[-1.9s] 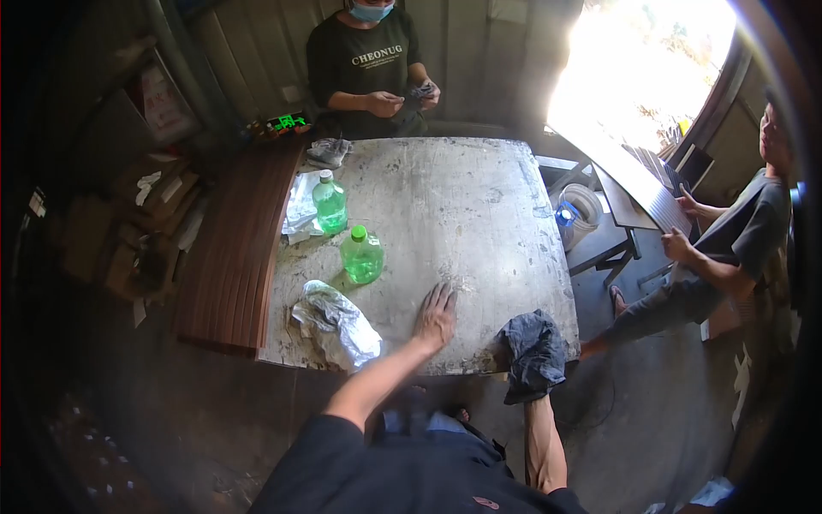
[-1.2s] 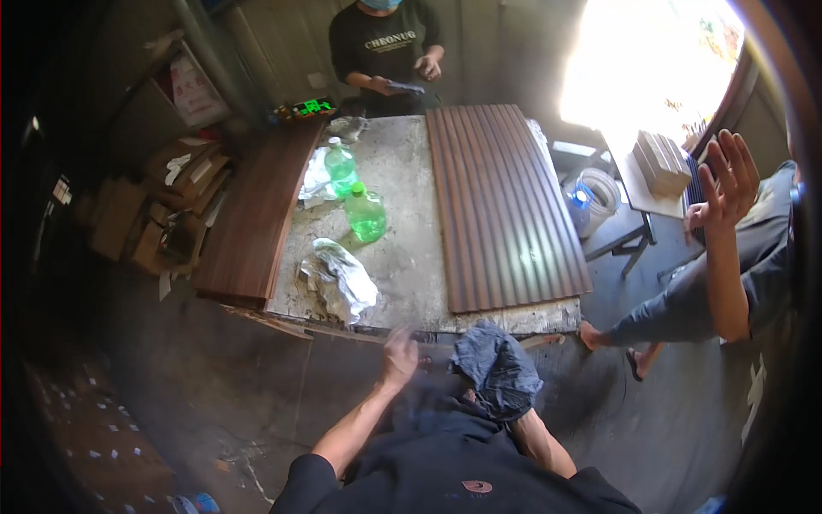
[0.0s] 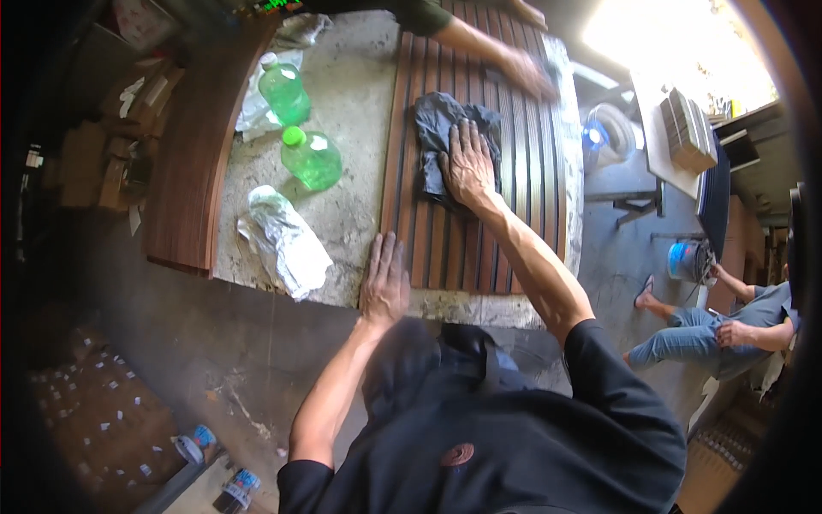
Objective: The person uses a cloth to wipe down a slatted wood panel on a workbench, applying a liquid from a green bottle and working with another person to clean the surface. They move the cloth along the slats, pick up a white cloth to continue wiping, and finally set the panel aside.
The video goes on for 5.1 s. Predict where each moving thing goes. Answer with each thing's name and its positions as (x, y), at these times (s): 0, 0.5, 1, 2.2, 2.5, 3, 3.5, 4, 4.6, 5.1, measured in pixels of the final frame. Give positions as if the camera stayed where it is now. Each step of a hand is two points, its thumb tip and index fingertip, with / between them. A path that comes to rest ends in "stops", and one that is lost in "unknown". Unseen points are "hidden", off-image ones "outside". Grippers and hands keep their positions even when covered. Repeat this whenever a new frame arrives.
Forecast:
dark grey cloth: (452, 144) (468, 151) (508, 168) (507, 257) (495, 163) (418, 137) (400, 266) (399, 198) (438, 185) (508, 245)
left hand: (402, 275)/(398, 242) (400, 277)/(396, 245) (396, 278)/(394, 246) (391, 280)/(387, 249) (398, 278)/(385, 245) (406, 284)/(374, 260) (402, 295)/(381, 276) (401, 287)/(379, 270) (393, 288)/(376, 272) (405, 240)/(390, 213)
right hand: (441, 154)/(457, 125) (467, 166)/(470, 137) (508, 183)/(516, 154) (504, 275)/(512, 239) (492, 188)/(493, 156) (417, 157)/(414, 129) (421, 281)/(395, 270) (420, 202)/(398, 189) (440, 211)/(427, 187) (515, 269)/(512, 235)

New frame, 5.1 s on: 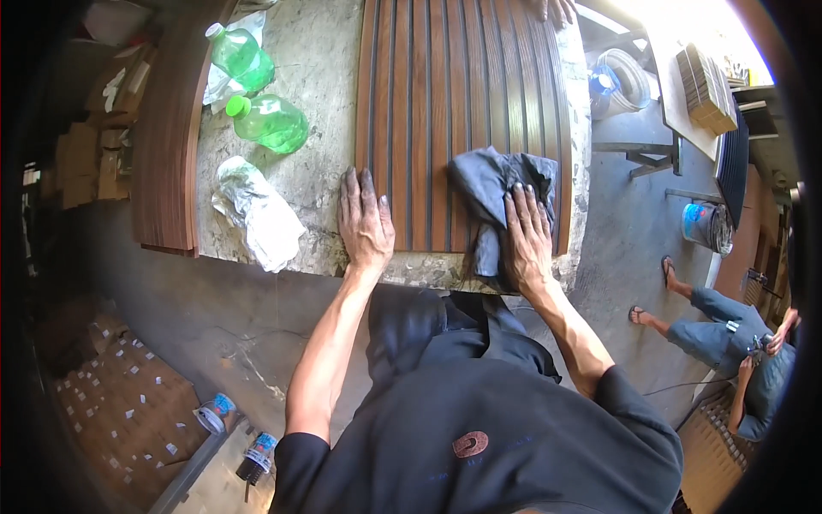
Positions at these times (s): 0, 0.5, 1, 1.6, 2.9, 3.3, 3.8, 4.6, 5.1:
dark grey cloth: (503, 199) (515, 187) (532, 143) (490, 55) (451, 68) (423, 127) (417, 190) (389, 183) (381, 167)
left hand: (383, 197)/(364, 168) (373, 199)/(355, 172) (376, 199)/(357, 172) (385, 198)/(367, 168) (369, 201)/(358, 175) (380, 196)/(375, 165) (365, 195)/(361, 166) (351, 241)/(357, 215) (356, 235)/(359, 214)
right hand: (512, 226)/(508, 188) (522, 217)/(528, 183) (535, 169)/(546, 136) (487, 65)/(497, 40) (459, 97)/(454, 62) (426, 149)/(430, 111) (412, 215)/(423, 181) (375, 212)/(387, 176) (373, 189)/(379, 150)

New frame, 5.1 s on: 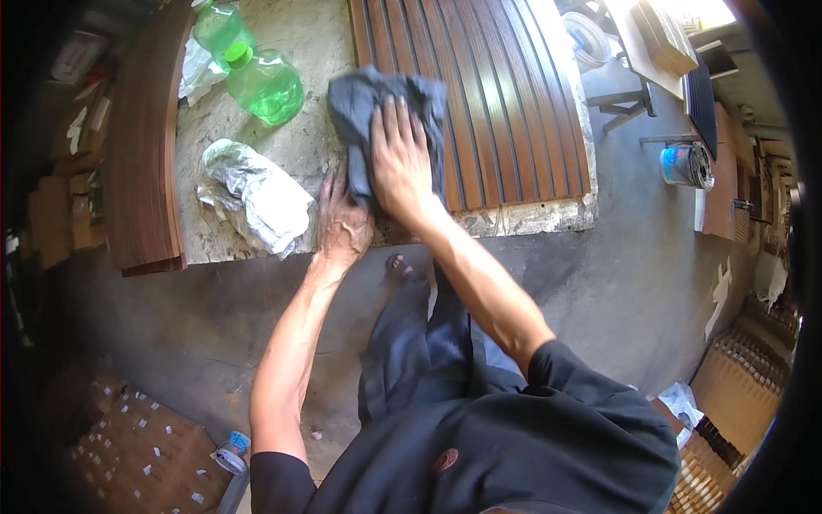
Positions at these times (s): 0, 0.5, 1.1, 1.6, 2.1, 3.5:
dark grey cloth: (385, 125) (431, 104) (403, 181) (369, 137) (375, 155) (347, 33)
left hand: (364, 207)/(365, 184) (371, 184)/(362, 155) (391, 229)/(373, 206) (400, 221)/(395, 213) (404, 196)/(393, 193) (417, 176)/(371, 164)
right hand: (379, 149)/(381, 107) (436, 130)/(435, 94) (424, 205)/(400, 175) (399, 154)/(370, 133) (396, 165)/(369, 143) (372, 59)/(370, 53)

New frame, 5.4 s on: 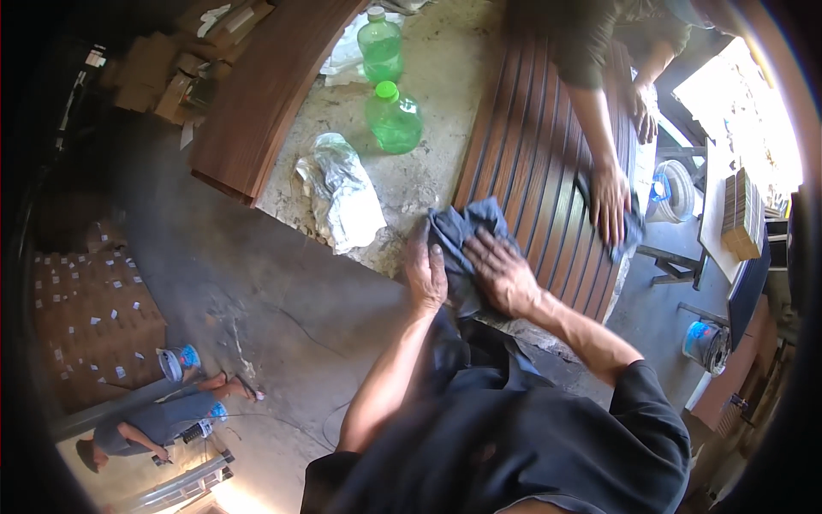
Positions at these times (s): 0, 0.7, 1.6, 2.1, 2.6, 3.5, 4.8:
dark grey cloth: (470, 244) (529, 139) (515, 248) (542, 233) (585, 229) (590, 194) (478, 282)
left hand: (439, 245)/(426, 220) (457, 242)/(448, 216) (447, 245)/(440, 219) (441, 247)/(433, 220) (438, 244)/(431, 217) (446, 242)/(437, 214) (498, 196)/(512, 173)
right hand: (477, 272)/(465, 244) (533, 164)/(532, 137) (513, 280)/(519, 246) (544, 265)/(554, 233) (580, 260)/(596, 234) (579, 222)/(594, 198) (446, 294)/(464, 287)

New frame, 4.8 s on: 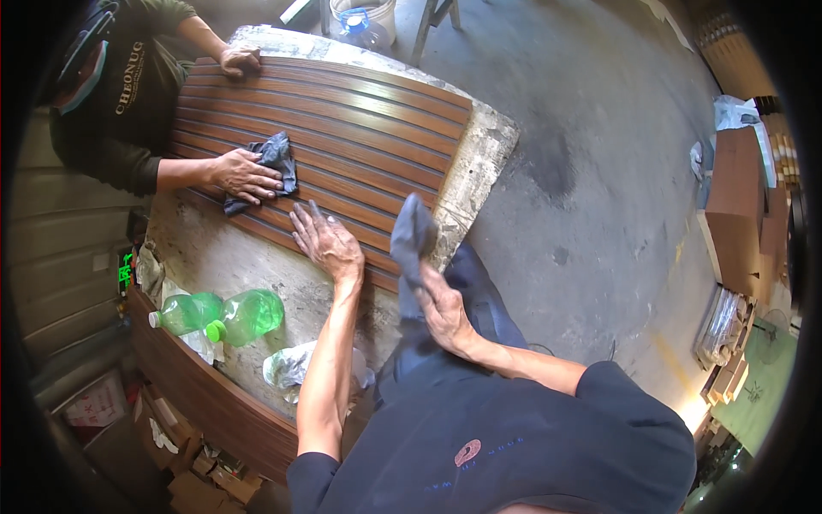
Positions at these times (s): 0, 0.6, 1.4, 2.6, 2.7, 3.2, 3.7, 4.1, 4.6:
dark grey cloth: (414, 251) (408, 144) (418, 114) (414, 124) (403, 122) (378, 159) (381, 199) (380, 246) (369, 244)
left hand: (331, 219)/(308, 202) (339, 227)/(321, 206) (345, 257)/(322, 247) (345, 253)/(323, 251) (345, 253)/(323, 251) (408, 269)/(353, 276) (409, 273)/(367, 281) (413, 268)/(371, 282) (417, 267)/(375, 278)
right hand: (421, 286)/(418, 266) (407, 182)/(404, 149) (432, 138)/(410, 116) (436, 149)/(409, 130) (425, 144)/(396, 127) (400, 192)/(367, 173) (416, 220)/(380, 213) (414, 251)/(380, 255) (400, 250)/(367, 254)

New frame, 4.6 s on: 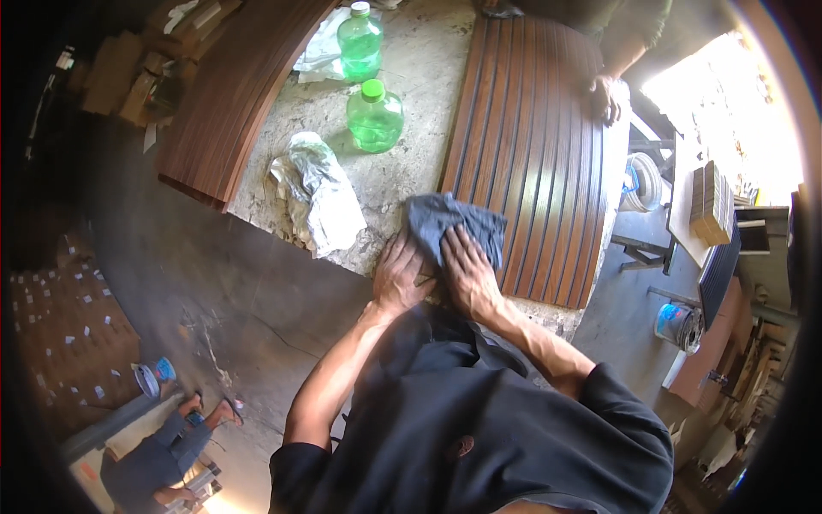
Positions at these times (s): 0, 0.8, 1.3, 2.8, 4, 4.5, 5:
dark grey cloth: (455, 233) (465, 204) (467, 221) (536, 243) (414, 309) (463, 267) (461, 284)
left hand: (438, 280)/(422, 242) (444, 282)/(426, 244) (444, 283)/(428, 243) (435, 278)/(418, 240) (419, 296)/(410, 276) (464, 269)/(469, 259) (466, 271)/(472, 262)
right hand: (452, 263)/(445, 232) (463, 232)/(457, 202) (464, 242)/(459, 213) (524, 273)/(529, 246) (536, 269)/(549, 242) (532, 270)/(545, 240) (530, 272)/(545, 241)

